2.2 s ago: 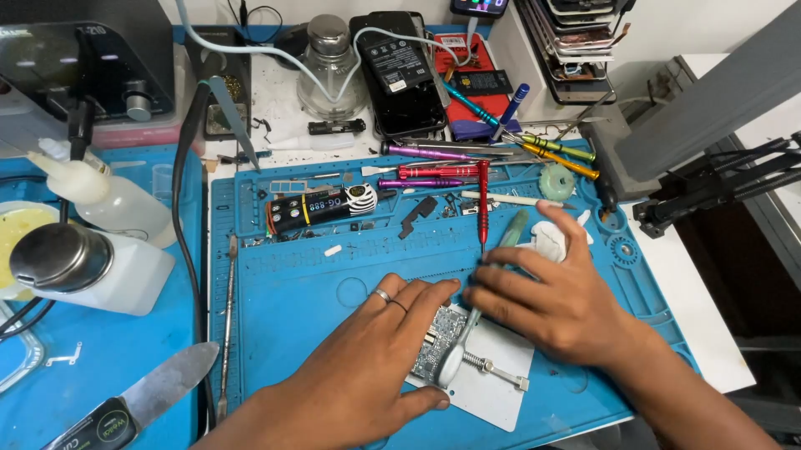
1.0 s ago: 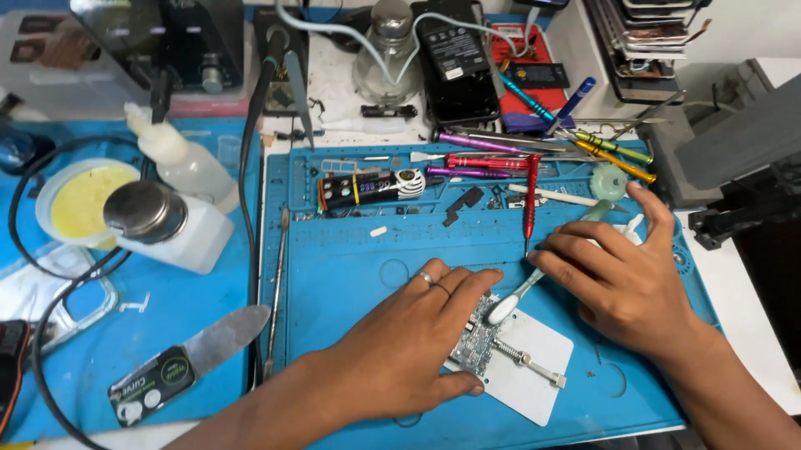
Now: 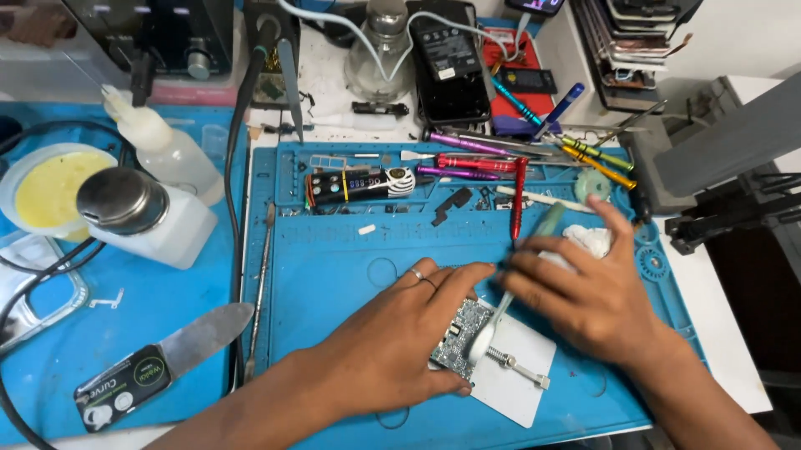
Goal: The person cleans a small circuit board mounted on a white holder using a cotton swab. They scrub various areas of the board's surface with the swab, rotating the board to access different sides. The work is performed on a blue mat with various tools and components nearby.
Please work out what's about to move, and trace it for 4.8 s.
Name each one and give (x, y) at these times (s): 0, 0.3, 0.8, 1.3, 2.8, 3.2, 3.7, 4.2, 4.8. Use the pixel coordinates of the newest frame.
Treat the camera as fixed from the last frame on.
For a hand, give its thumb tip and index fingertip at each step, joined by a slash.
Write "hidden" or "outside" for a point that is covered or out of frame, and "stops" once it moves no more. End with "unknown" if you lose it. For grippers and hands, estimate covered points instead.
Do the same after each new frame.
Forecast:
green and white toothbrush: (508, 296) (496, 311) (519, 273) (535, 264) (509, 303) (522, 276) (529, 265) (520, 272) (518, 272)
crumpled white tissue: (586, 244) (579, 248) (601, 237) (618, 230) (603, 242) (608, 236) (619, 234) (604, 235) (606, 233)
right hand: (513, 283)/(506, 279) (501, 295)/(498, 291) (527, 264)/(518, 259) (553, 248)/(534, 247) (509, 291)/(505, 287) (529, 262)/(521, 259) (542, 253)/(523, 248) (530, 260)/(516, 256) (534, 261)/(517, 256)

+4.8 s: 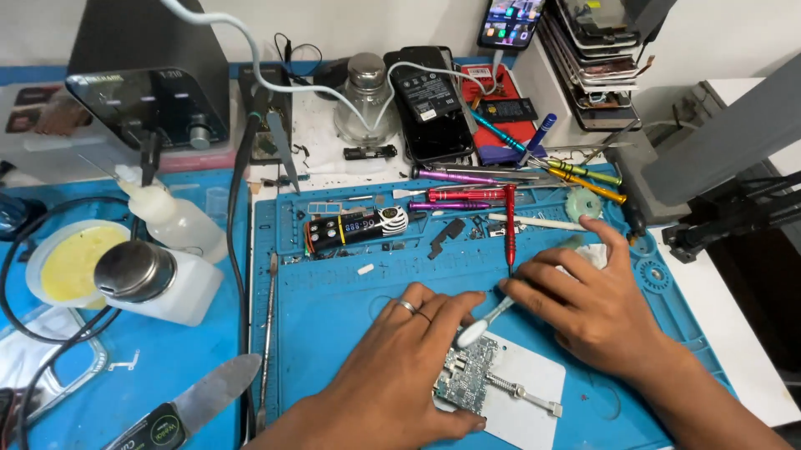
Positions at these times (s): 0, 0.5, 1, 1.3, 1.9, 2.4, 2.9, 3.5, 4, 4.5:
green and white toothbrush: (511, 300) (514, 301) (521, 299) (510, 318) (512, 310) (503, 329) (516, 299) (511, 303) (554, 268) (593, 396)
crumpled white tissue: (591, 256) (596, 254) (601, 254) (584, 259) (588, 259) (592, 258) (596, 253) (598, 252) (612, 253) (658, 329)
left hand: (481, 432)/(482, 293) (487, 439)/(482, 294) (479, 436)/(482, 296) (478, 437)/(480, 294) (479, 439)/(479, 296) (479, 435)/(480, 297) (480, 435)/(480, 298) (481, 436)/(480, 297) (476, 428)/(460, 277) (486, 443)/(461, 290)
right hand: (525, 289)/(509, 285) (529, 288)/(516, 287) (543, 278)/(519, 282) (526, 303)/(506, 300) (528, 296)/(510, 291) (518, 321)/(501, 311) (536, 286)/(515, 282) (544, 289)/(509, 284) (605, 265)/(556, 254) (633, 413)/(597, 382)

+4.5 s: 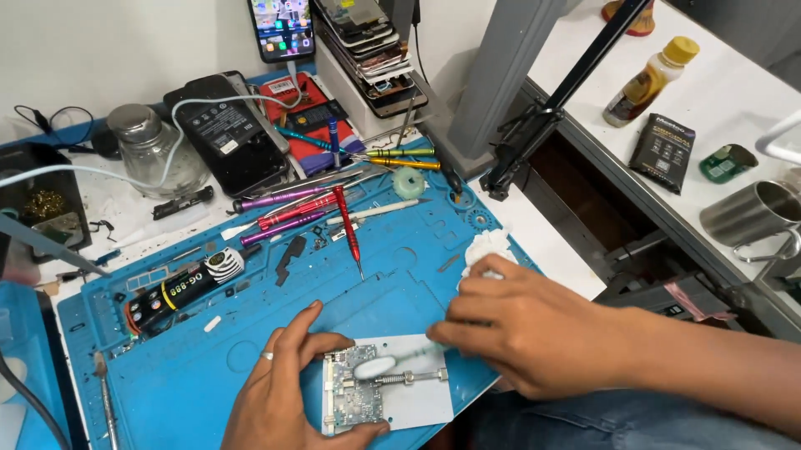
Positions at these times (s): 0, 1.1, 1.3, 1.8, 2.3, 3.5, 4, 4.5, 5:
green and white toothbrush: (432, 350) (420, 390) (423, 348) (421, 356) (422, 381) (410, 357) (406, 377) (397, 369) (398, 365)
left hand: (385, 427)/(319, 301) (392, 421)/(326, 308) (391, 420)/(327, 308) (389, 417)/(344, 312) (387, 415)/(343, 315) (393, 416)/(350, 325) (393, 421)/(353, 324) (394, 420)/(333, 306) (391, 427)/(341, 311)
right hand: (462, 349)/(434, 336) (460, 394)/(416, 370) (458, 363)/(422, 331) (453, 381)/(420, 339) (448, 410)/(421, 365) (440, 391)/(396, 350) (446, 402)/(395, 370) (427, 400)/(383, 362) (429, 391)/(382, 357)

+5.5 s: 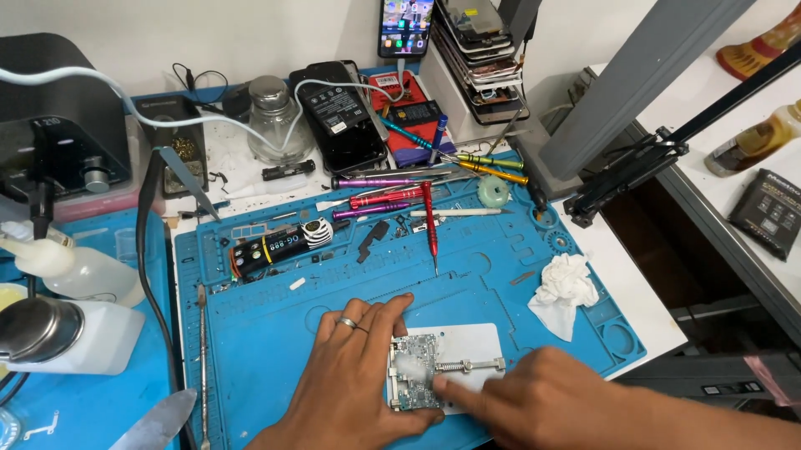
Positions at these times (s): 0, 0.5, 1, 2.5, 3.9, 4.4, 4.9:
green and white toothbrush: (451, 389) (465, 362) (458, 405) (508, 367) (448, 412) (450, 387) (454, 375)
circuit board mounted on white holder: (446, 368) (445, 368) (447, 360) (431, 343) (438, 353) stops
left hand: (440, 421)/(412, 299) (442, 423)/(413, 300) (438, 407)/(409, 298) (435, 398)/(404, 325) (443, 427)/(408, 335) outside/(416, 317) (439, 448)/(415, 309)
right hand: (481, 426)/(443, 382) (489, 405)/(455, 350) outside/(451, 399) (528, 430)/(498, 349) outside/(440, 403) (478, 437)/(444, 375) (487, 419)/(451, 366)

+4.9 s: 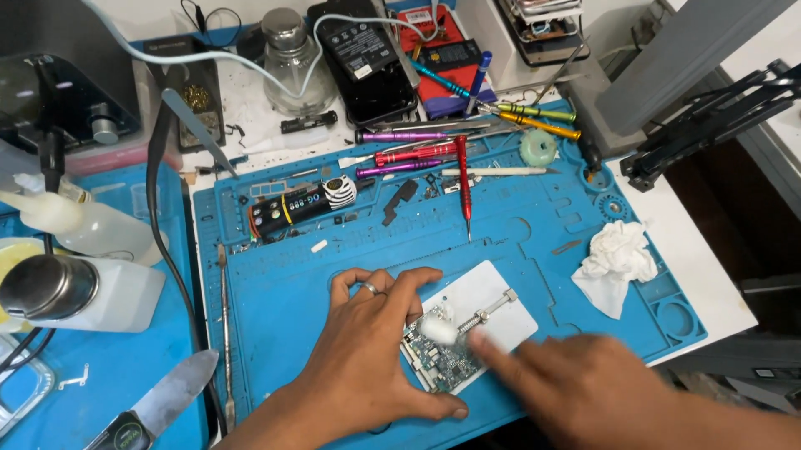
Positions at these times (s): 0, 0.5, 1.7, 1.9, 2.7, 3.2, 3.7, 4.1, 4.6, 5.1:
green and white toothbrush: (483, 347) (491, 328) (486, 390) (488, 390) (481, 395) (476, 402) (466, 402) (465, 406) (488, 343) (488, 364)
left hand: (465, 424)/(443, 277) (470, 421)/(447, 279) (470, 414)/(455, 295) (469, 415)/(454, 297) (434, 338)/(445, 293) (426, 349)/(435, 301) (430, 348)/(434, 313) (427, 347)/(440, 307) (423, 326)/(440, 314) (429, 320)/(443, 316)
right hand: (517, 395)/(480, 339) (521, 370)/(485, 317) (510, 435)/(476, 379) (511, 436)/(477, 381) (507, 433)/(470, 384) (504, 442)/(465, 393) (496, 440)/(456, 392) (495, 440)/(458, 395) (513, 392)/(481, 333) (512, 406)/(480, 351)

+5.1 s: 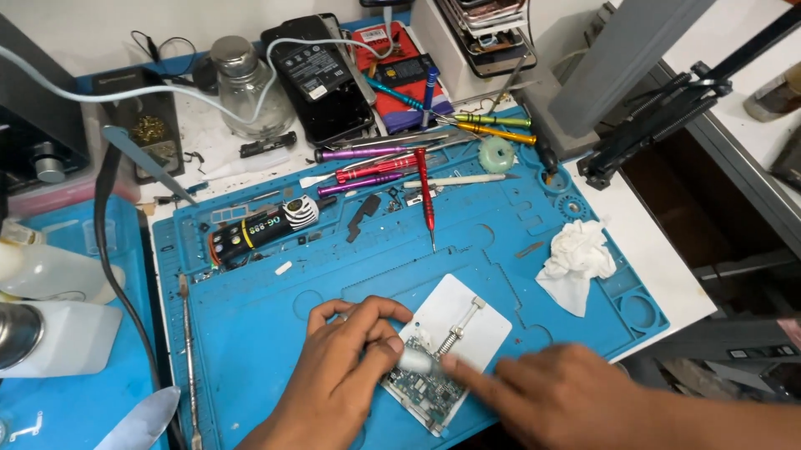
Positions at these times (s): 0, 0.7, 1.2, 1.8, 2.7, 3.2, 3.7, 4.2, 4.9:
green and white toothbrush: (461, 373) (461, 419) (479, 377) (479, 380) (469, 353) (504, 337) (561, 347) (572, 365) (486, 304)
circuit board mounted on white holder: (442, 351) (439, 353) (440, 352) (442, 354) (432, 350) (425, 319) (413, 305) (411, 300) (378, 272)
left hand: (397, 333)/(413, 328) (403, 329)/(412, 327) (406, 329)/(412, 336) (406, 329)/(412, 342) (391, 320)/(404, 333) (437, 413)/(415, 320) (416, 373)/(388, 291) (413, 350)/(357, 266) (302, 262)/(340, 234)
right hand: (487, 412)/(451, 360) outside/(450, 406) (508, 413)/(465, 364) (504, 416)/(465, 368) (492, 393)/(455, 338) (523, 373)/(491, 315) (578, 385)/(542, 313) (590, 402)/(548, 331) (502, 349)/(470, 278)

